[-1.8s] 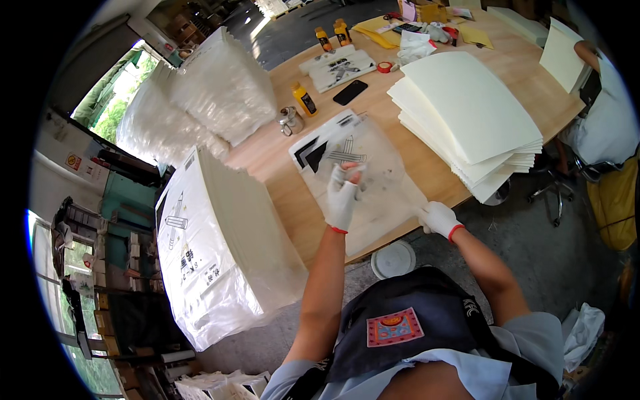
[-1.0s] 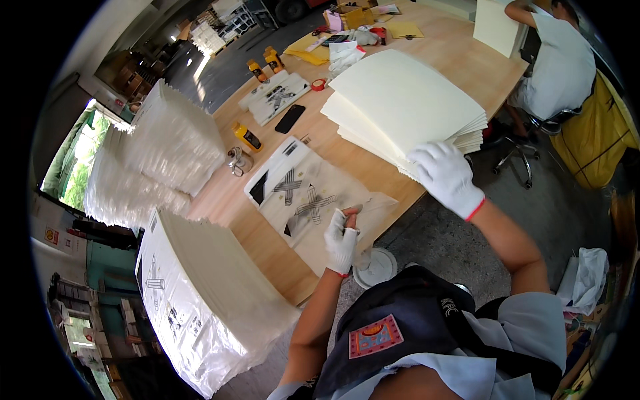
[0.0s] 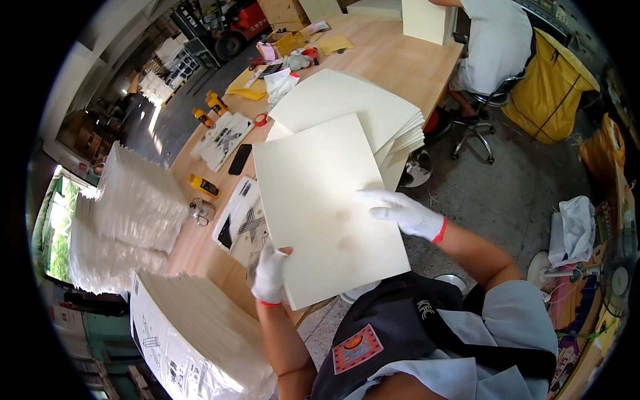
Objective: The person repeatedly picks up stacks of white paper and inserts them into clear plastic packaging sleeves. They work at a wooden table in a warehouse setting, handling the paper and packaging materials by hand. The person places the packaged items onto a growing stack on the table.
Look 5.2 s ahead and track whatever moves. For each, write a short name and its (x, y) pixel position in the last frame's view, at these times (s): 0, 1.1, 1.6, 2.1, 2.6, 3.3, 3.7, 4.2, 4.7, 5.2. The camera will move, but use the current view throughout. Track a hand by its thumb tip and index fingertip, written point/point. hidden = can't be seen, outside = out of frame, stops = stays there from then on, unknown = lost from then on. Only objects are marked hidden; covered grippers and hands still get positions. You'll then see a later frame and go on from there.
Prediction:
clear printed plastic sleeve: (260, 250) (267, 235) (284, 258) (312, 273) (297, 260) (288, 265) (295, 259) (290, 261) (155, 361) (169, 356)
bundle of white paper: (328, 208) (304, 245) (297, 266) (311, 275) (295, 258) (286, 264) (293, 258) (288, 259) (153, 360) (168, 353)
left hand: (296, 249)/(294, 237) (326, 278)/(328, 261) (339, 290)/(339, 283) (342, 342)/(338, 346) (342, 348)/(336, 346) (359, 286)/(357, 283) (353, 329)/(357, 330) (301, 309)/(305, 314) outside (320, 337)/(317, 334)
right hand: (374, 213)/(361, 192) (324, 251)/(319, 246) (347, 256)/(337, 245) (398, 280)/(404, 276) (396, 268)/(405, 267) (344, 268)/(353, 270) (364, 259)/(365, 261) (355, 250)/(353, 256) (196, 336)/(206, 335) (330, 312)/(336, 304)

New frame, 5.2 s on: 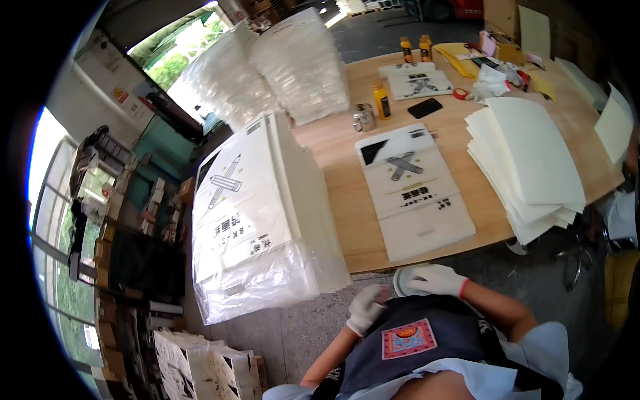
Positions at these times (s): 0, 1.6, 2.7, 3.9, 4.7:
clear printed plastic sleeve: (412, 187) (421, 188) (439, 199) (446, 197) (440, 226)
bundle of white paper: (535, 150) (535, 150) (535, 150) (548, 157) (506, 195)
left hand: (377, 296)/(378, 291) (419, 247)/(414, 245) (406, 172)/(408, 167) (475, 221)/(478, 217) (481, 264)/(488, 220)
right hand: (409, 285)/(414, 283) (430, 291)/(429, 287) (462, 235)/(465, 242) (531, 206)/(532, 202) (498, 237)/(499, 224)

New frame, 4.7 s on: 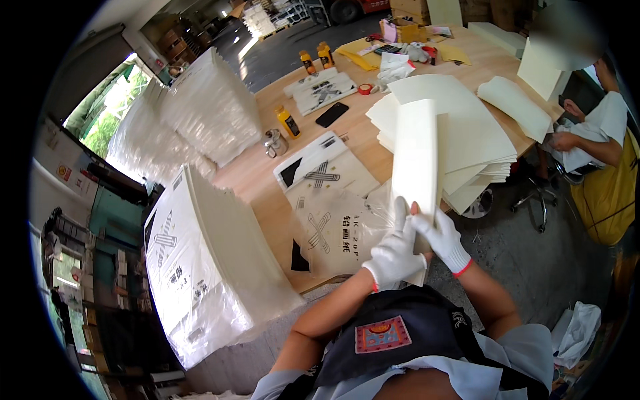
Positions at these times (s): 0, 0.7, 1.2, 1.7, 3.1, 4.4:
clear printed plastic sleeve: (340, 232) (326, 220) (338, 207) (352, 234) (342, 227) (177, 255)
clear printed plastic sleeve: (326, 178) (326, 178) (326, 178) (326, 178) (326, 178) (337, 195)
bundle of white paper: (416, 175) (379, 232) (354, 218) (359, 248) (341, 226) (177, 253)
left hand: (416, 248)/(408, 204) (378, 283)/(379, 265) (374, 243)/(376, 232) (341, 300)/(335, 300) (325, 268)/(326, 271) (363, 233)/(359, 233)
right hand: (422, 218)/(423, 204) (402, 232)/(403, 234) (380, 252)/(378, 234) (420, 266)/(424, 265) (400, 247)/(392, 249) (394, 269)/(394, 279)

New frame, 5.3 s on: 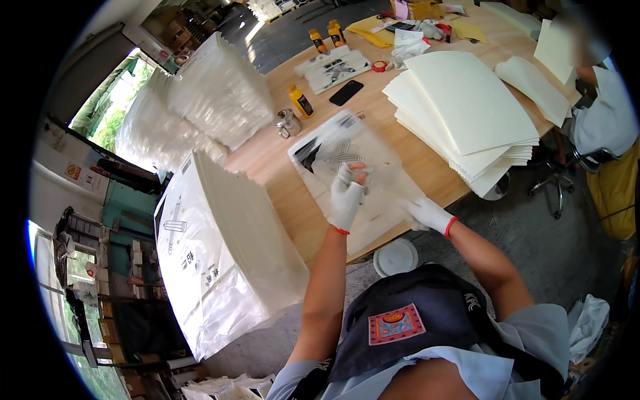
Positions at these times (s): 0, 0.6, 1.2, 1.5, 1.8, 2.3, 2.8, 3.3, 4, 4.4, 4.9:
clear printed plastic sleeve: (362, 175) (359, 181) (362, 178) (341, 175) (355, 201) (329, 208) (360, 175) (366, 192) (377, 226) (379, 205) (282, 214)
bundle of white paper: (470, 100) (470, 100) (471, 103) (433, 171) (441, 155) (400, 219) (377, 188) (378, 210) (378, 226) (378, 201) (281, 213)
left hand: (365, 174)/(363, 168) (397, 203)/(400, 196) (426, 172)/(433, 167) (379, 186)/(386, 179) (431, 225)/(427, 189) (387, 233)/(384, 198) (410, 213)/(418, 201) (382, 246)/(382, 241) (376, 307)/(371, 307) (353, 293)/(351, 293) (283, 312)/(279, 313)
right hand: (403, 204)/(402, 209) (446, 183)/(438, 175) (472, 154)/(474, 152) (483, 196)/(490, 170) (443, 199)/(446, 180) (435, 232)/(441, 225) (393, 212)/(388, 207) (426, 212)/(425, 195) (437, 283)/(441, 279) (457, 251)/(459, 251) (358, 240)/(348, 241)

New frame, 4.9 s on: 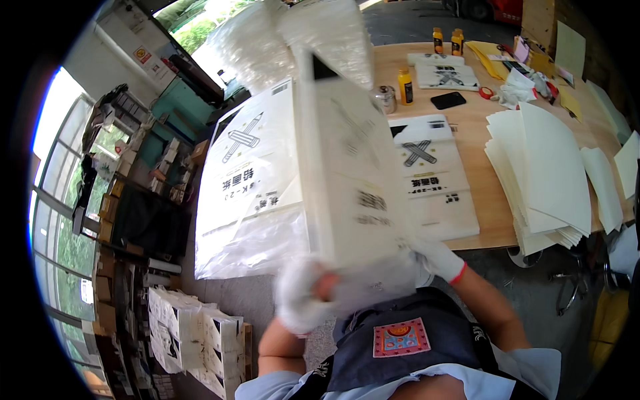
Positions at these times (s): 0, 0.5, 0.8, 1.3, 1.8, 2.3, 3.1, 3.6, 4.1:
clear printed plastic sleeve: (355, 180) (244, 166) stops
clear printed plastic sleeve: (428, 178) (428, 178) (428, 178) (430, 178) (432, 177) (455, 181) (461, 183) (448, 175) (440, 212)
bundle of white paper: (355, 178) (245, 163) stops
bundle of white paper: (555, 165) (555, 165) (555, 165) (555, 165) (555, 165) (555, 165) (555, 167) (502, 212) (508, 205)
left hand: (326, 274)/(321, 273) (226, 263)/(220, 259) (388, 262)/(387, 254) (424, 215)/(421, 217) (426, 192)/(424, 194) (474, 220)/(485, 217) (475, 214)/(480, 207) (454, 201)/(460, 192) (473, 238)/(475, 205)
right hand: (408, 238)/(397, 233) (310, 230)/(331, 236) (402, 279)/(404, 284) (440, 279)/(435, 285) (436, 203)/(435, 203) (453, 211)/(448, 216) (531, 204)/(533, 200) (528, 255)/(538, 238) (504, 240)/(506, 237)

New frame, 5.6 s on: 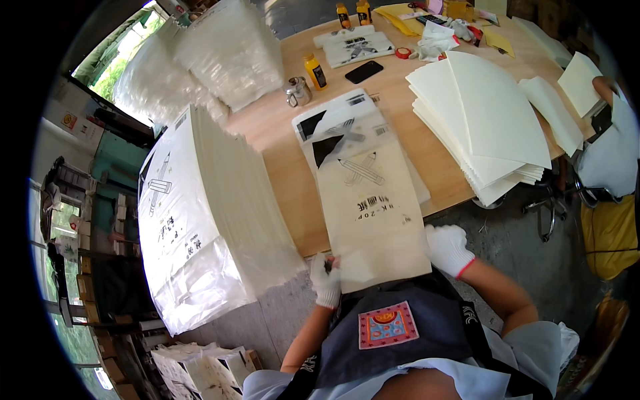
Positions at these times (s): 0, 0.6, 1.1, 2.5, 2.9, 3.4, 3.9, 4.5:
clear printed plastic sleeve: (370, 198) (372, 207) (352, 199) (173, 207) stops
clear printed plastic sleeve: (335, 115) (335, 115) (335, 115) (358, 159) (360, 158) (372, 150) (366, 164) (379, 162)
bundle of white paper: (374, 215) (373, 205) (351, 196) (174, 203) stops
bundle of white paper: (496, 108) (496, 108) (496, 108) (496, 108) (496, 108) (496, 108) (496, 108) (511, 111)
left hand: (341, 262)/(336, 264) (341, 292)/(335, 291) (343, 256)/(335, 252) (377, 197)/(372, 199) (365, 173)/(364, 178) (400, 175)/(404, 166) (393, 191)/(396, 186) (443, 171)/(445, 166)
right hand: (429, 242)/(435, 240) (439, 262)/(443, 264) (397, 237)/(386, 235) (390, 261)/(397, 257) (379, 180)/(377, 185) (400, 184)/(402, 188) (428, 198)/(424, 181) (486, 151)/(486, 139)

